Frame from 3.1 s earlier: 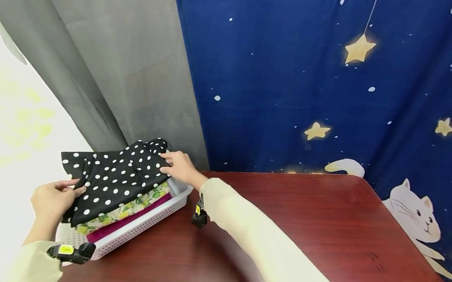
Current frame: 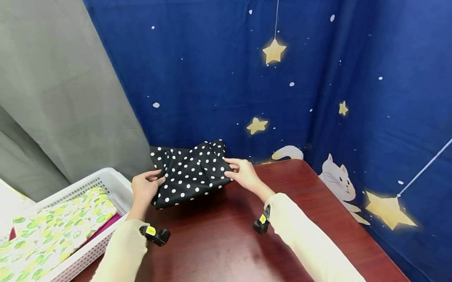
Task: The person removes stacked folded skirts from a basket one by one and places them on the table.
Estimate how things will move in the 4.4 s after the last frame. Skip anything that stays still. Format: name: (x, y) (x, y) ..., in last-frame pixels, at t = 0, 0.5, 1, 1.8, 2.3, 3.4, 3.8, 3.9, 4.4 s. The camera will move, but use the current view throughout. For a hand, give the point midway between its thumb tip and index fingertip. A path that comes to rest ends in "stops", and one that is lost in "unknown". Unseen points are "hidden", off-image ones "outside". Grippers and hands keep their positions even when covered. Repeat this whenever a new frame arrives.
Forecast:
black polka dot skirt: (190, 173) (197, 184) (199, 192) (199, 194) (189, 196) stops
left hand: (157, 175) (166, 186) (168, 194) (167, 200) (168, 196) (129, 188) (99, 194) (90, 196) unknown
right hand: (219, 167) (225, 180) (225, 189) (226, 193) (229, 189) (195, 164) (172, 165) (166, 166) unknown

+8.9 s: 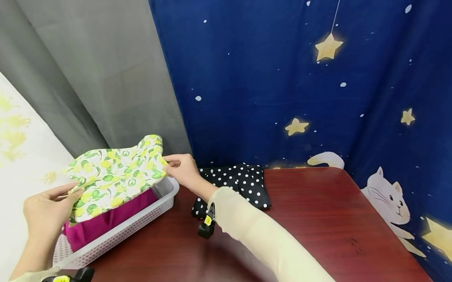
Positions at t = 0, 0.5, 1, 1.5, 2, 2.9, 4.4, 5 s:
lemon print skirt: hidden (145, 172) (177, 173) (205, 181) (226, 194) (237, 224) (238, 238) (238, 238)

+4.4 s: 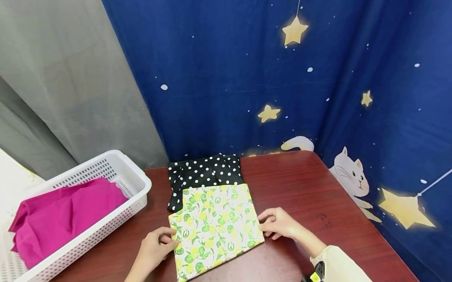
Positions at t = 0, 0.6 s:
left hand: (172, 238) (144, 220)
right hand: (254, 224) (233, 191)

